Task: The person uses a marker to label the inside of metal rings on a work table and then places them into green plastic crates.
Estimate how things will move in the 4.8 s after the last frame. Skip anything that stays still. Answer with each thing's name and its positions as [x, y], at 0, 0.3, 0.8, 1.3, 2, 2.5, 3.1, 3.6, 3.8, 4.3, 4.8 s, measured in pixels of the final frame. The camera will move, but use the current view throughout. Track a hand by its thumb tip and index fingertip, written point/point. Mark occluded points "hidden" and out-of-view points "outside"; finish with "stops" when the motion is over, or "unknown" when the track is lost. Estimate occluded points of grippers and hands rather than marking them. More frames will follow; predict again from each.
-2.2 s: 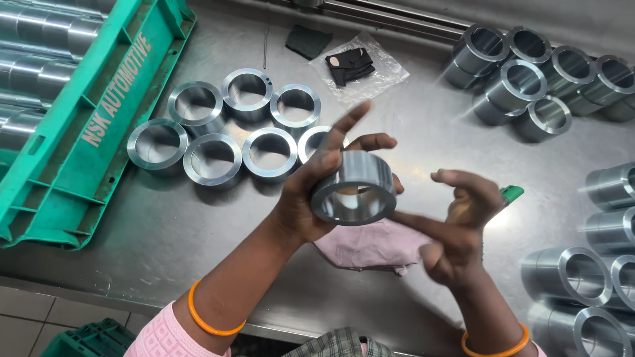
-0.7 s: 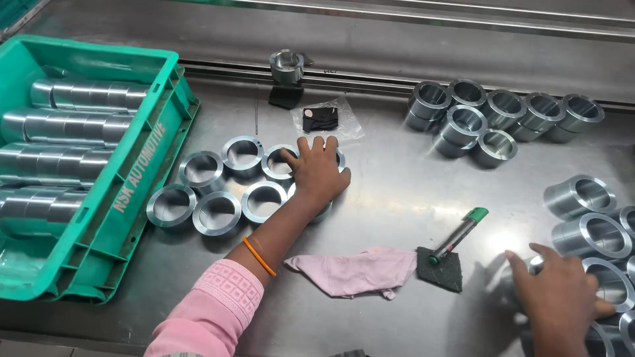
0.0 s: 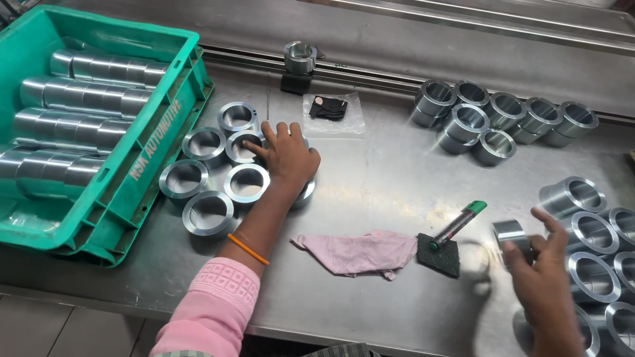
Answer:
shiny metal ring: [300, 149] [283, 147] stops
shiny metal ring: [512, 243] [374, 197] [373, 189] [369, 188] [370, 190] [342, 178] [356, 187] [348, 187] [344, 184] [341, 183] [329, 183]
left hand: [309, 152]/[294, 132] [361, 177]/[375, 188] [378, 224]/[382, 213] [372, 220]/[374, 204] [375, 222]/[374, 202] [311, 171]/[332, 176] [339, 186]/[357, 196] [318, 170]/[336, 185] [313, 171]/[333, 183] [311, 178]/[338, 186] [302, 164]/[348, 179]
right hand: [500, 245]/[528, 213] [393, 194]/[384, 166] [367, 192]/[366, 176] [365, 197]/[361, 188] [363, 198]/[358, 193] [357, 189]/[348, 183] [365, 184]/[357, 184] [338, 215]/[351, 180] [346, 202]/[349, 186] [366, 179]/[355, 193] [331, 216]/[332, 183]

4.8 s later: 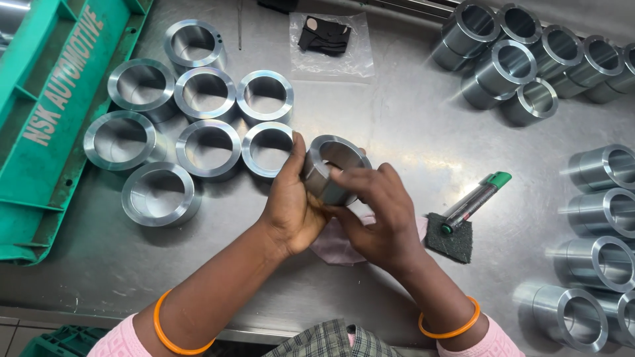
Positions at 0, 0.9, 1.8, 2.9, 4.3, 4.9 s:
shiny metal ring: [335, 170] [340, 191] [318, 181] [306, 125] stops
shiny metal ring: hidden hidden hidden [538, 285] [394, 189] [388, 191]
left hand: [295, 134]/[356, 154] [298, 141]/[365, 150] [298, 166]/[307, 97] [371, 179]/[380, 150] [396, 231]/[394, 207] [397, 232]/[394, 204]
right hand: [334, 207]/[339, 168] [334, 233]/[331, 164] [340, 255]/[336, 207] [533, 289]/[547, 266] [383, 180]/[393, 153] [379, 180]/[382, 156]

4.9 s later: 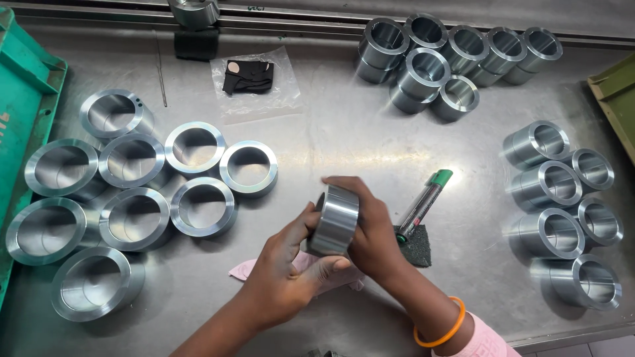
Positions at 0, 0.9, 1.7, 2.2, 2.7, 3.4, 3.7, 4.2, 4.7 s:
shiny metal ring: [334, 221] [326, 219] [292, 210] [289, 213] [306, 205] [287, 211] [285, 222] [293, 233] [283, 233]
left hand: [347, 264]/[340, 234] [312, 214]/[329, 215] [256, 191]/[278, 203] [252, 192]/[279, 202] [262, 185]/[292, 195] [230, 187]/[287, 190] [218, 196]/[285, 188] [238, 199]/[297, 199] [224, 190]/[284, 191]
right hand: [325, 210]/[325, 185] [348, 184]/[324, 205] [305, 234]/[303, 190] [309, 222]/[306, 189] [337, 187]/[321, 206] [301, 257]/[282, 238] [315, 252]/[302, 232] [315, 243]/[291, 195] [295, 337]/[266, 282]

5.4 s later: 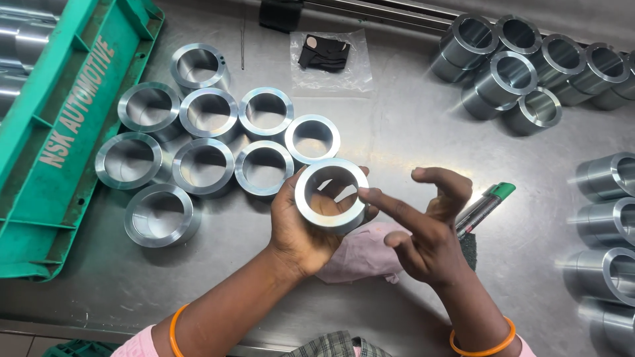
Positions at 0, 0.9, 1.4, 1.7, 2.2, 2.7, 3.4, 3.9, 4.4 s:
shiny metal ring: [266, 113] [266, 113] [266, 113] [266, 113] [266, 113] [266, 113] [268, 115] [314, 100] outside
shiny metal ring: [332, 195] [347, 216] [299, 202] [284, 168] [285, 182] outside outside hidden hidden
shiny metal ring: [264, 170] [264, 170] [264, 170] [262, 174] [256, 183] outside outside hidden hidden
left hand: [300, 163]/[345, 165] [348, 226]/[365, 178] [323, 216]/[332, 183] [308, 195]/[302, 159] [293, 196]/[280, 159] outside outside outside outside
right hand: [391, 240]/[370, 194] [389, 198]/[376, 186] [369, 248]/[384, 247] [339, 200]/[329, 155] [325, 169]/[309, 126] [321, 175]/[306, 137] [299, 151]/[292, 143] [348, 121]/[345, 110] outside

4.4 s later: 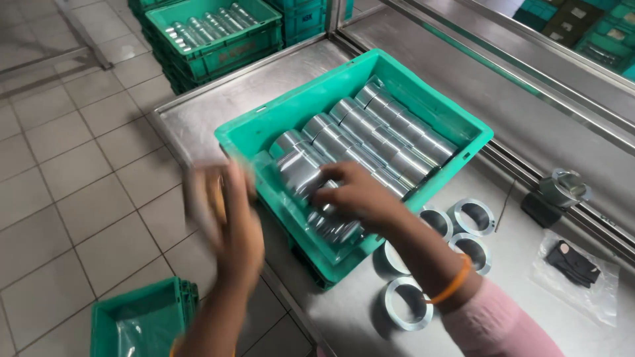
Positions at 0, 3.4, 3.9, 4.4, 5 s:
left hand: [243, 175]/[244, 175] [286, 262]/[289, 254] outside [344, 346]/[330, 343] outside

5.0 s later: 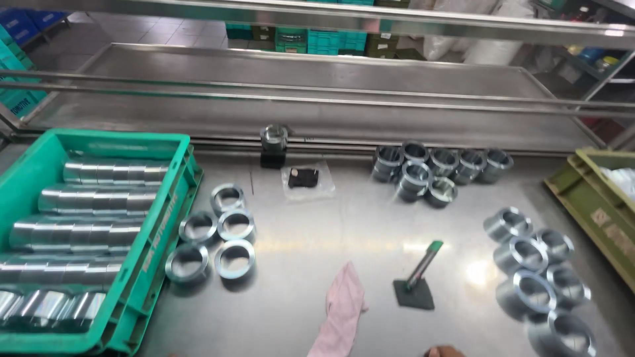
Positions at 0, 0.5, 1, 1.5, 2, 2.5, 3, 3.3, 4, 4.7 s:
green plastic crate with clear liner: hidden outside outside outside outside outside hidden outside [49, 175] [51, 185]
left hand: [276, 334]/[269, 339] outside outside outside outside outside unknown

